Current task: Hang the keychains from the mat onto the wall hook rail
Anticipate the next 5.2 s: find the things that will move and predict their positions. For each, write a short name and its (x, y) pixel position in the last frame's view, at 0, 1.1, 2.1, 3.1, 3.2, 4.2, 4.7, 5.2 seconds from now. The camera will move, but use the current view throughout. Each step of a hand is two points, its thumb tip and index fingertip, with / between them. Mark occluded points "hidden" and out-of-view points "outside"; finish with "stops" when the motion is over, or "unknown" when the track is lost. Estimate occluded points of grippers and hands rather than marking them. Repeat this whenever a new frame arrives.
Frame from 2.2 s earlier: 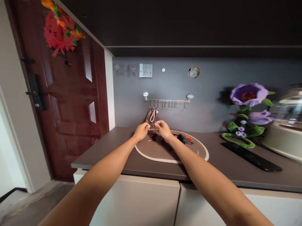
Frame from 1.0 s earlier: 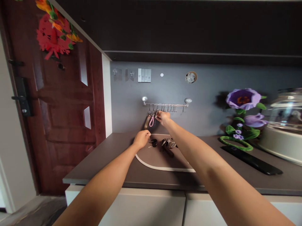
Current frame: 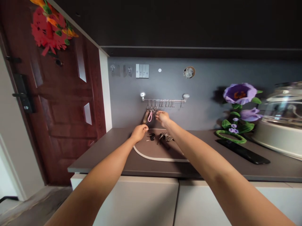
black-headed key: (153, 135) (152, 135) (151, 133) (152, 128) (152, 128) (155, 126) (158, 122) (160, 110)
left hand: (147, 129)/(149, 131) (150, 135)/(150, 136) (149, 132)/(148, 134) (148, 124)/(149, 127) (147, 123)/(148, 126) (150, 129)/(151, 132) stops
right hand: (157, 113)/(157, 112) (156, 133)/(154, 133) (155, 133)/(154, 133) (155, 126)/(154, 127) (155, 126)/(154, 126) (157, 124)/(157, 124) (159, 119)/(160, 120) (162, 108)/(161, 108)

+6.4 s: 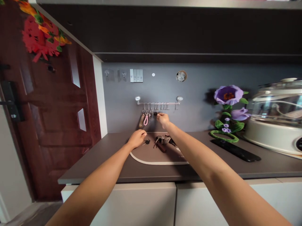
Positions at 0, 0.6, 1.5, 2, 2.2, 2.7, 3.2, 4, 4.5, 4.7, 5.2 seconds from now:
black-headed keys on ring: (147, 142) (147, 142) (147, 141) (147, 137) (147, 136) (148, 136) (151, 135) (157, 120) (158, 112) stops
right hand: (157, 115)/(156, 115) (154, 129)/(153, 128) (152, 137)/(150, 137) (150, 136)/(148, 134) (150, 134)/(148, 134) (150, 133)/(149, 134) (153, 131)/(152, 132) (159, 117)/(158, 118) (160, 109)/(158, 110) stops

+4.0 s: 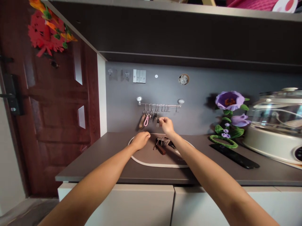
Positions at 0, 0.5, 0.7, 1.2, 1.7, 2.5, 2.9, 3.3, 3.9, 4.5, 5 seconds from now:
black-headed keys on ring: (158, 122) (159, 114) (158, 114) stops
left hand: (149, 136)/(150, 139) (150, 136)/(150, 139) (149, 136)/(150, 139) (148, 135)/(149, 139) (148, 136)/(148, 140) (149, 139)/(149, 139) (153, 137)/(153, 137) (159, 137)/(158, 137) (160, 141)/(158, 143) (156, 139)/(156, 142) (155, 136)/(155, 140)
right hand: (160, 119)/(159, 120) (161, 110)/(159, 111) (161, 111)/(159, 111) (160, 112)/(159, 113) (160, 113)/(159, 115) (160, 121)/(159, 119) (164, 130)/(162, 128) (167, 132)/(165, 130) (166, 135)/(163, 135) stops

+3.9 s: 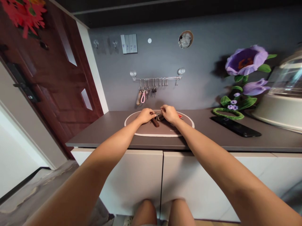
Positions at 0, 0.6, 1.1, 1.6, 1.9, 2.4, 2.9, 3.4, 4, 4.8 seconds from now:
bunch of silver keys: (156, 116) (155, 115) (153, 113) (153, 109) (153, 107) (154, 109) (156, 112) (159, 107) (160, 90) (159, 90)
left hand: (156, 115)/(155, 117) (153, 113)/(153, 117) (152, 111)/(152, 114) (152, 108)/(152, 109) (152, 106)/(153, 107) (154, 106)/(155, 107) (155, 109)/(154, 112) (156, 109)/(156, 112) (153, 108)/(154, 112) (153, 108)/(154, 112)
right hand: (163, 110)/(160, 110) (162, 110)/(160, 110) (162, 110)/(159, 110) (161, 110)/(158, 110) (157, 108)/(156, 107) (158, 107)/(157, 108) (159, 105)/(158, 108) (161, 102)/(161, 104) (163, 84)/(162, 86) (163, 85)/(161, 87)

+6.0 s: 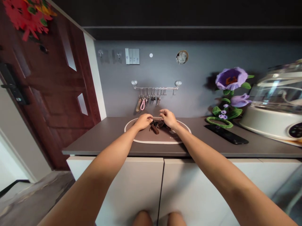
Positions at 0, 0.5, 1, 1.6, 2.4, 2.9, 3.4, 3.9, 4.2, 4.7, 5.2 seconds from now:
keychain with brown leather strap: (155, 129) (155, 129) (154, 127) (153, 122) (154, 121) (157, 119) (162, 115) (163, 114) (164, 111) (163, 102) (162, 102)
left hand: (152, 120)/(153, 118) (153, 122)/(152, 124) (150, 118)/(151, 120) (150, 111)/(150, 112) (149, 110)/(149, 111) (151, 112)/(151, 111) (152, 115)/(153, 116) (154, 117)/(156, 118) stops
right hand: (161, 114)/(159, 111) (159, 119)/(156, 118) (158, 119)/(155, 118) (154, 115)/(153, 115) (156, 112)/(156, 114) (159, 109)/(160, 110) (164, 106)/(164, 108) (165, 104)/(165, 107) (167, 102)/(167, 104) (165, 94)/(165, 97) (163, 92)/(163, 95)

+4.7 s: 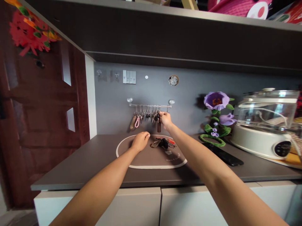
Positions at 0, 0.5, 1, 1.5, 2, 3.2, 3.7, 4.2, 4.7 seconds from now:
right hand: (159, 112)/(159, 115) (157, 110)/(157, 113) (157, 112)/(157, 116) (158, 117)/(157, 116) (157, 119)/(156, 116) (163, 148)/(164, 145) (164, 147)/(163, 149) (164, 147)/(164, 149) (167, 141)/(166, 144)

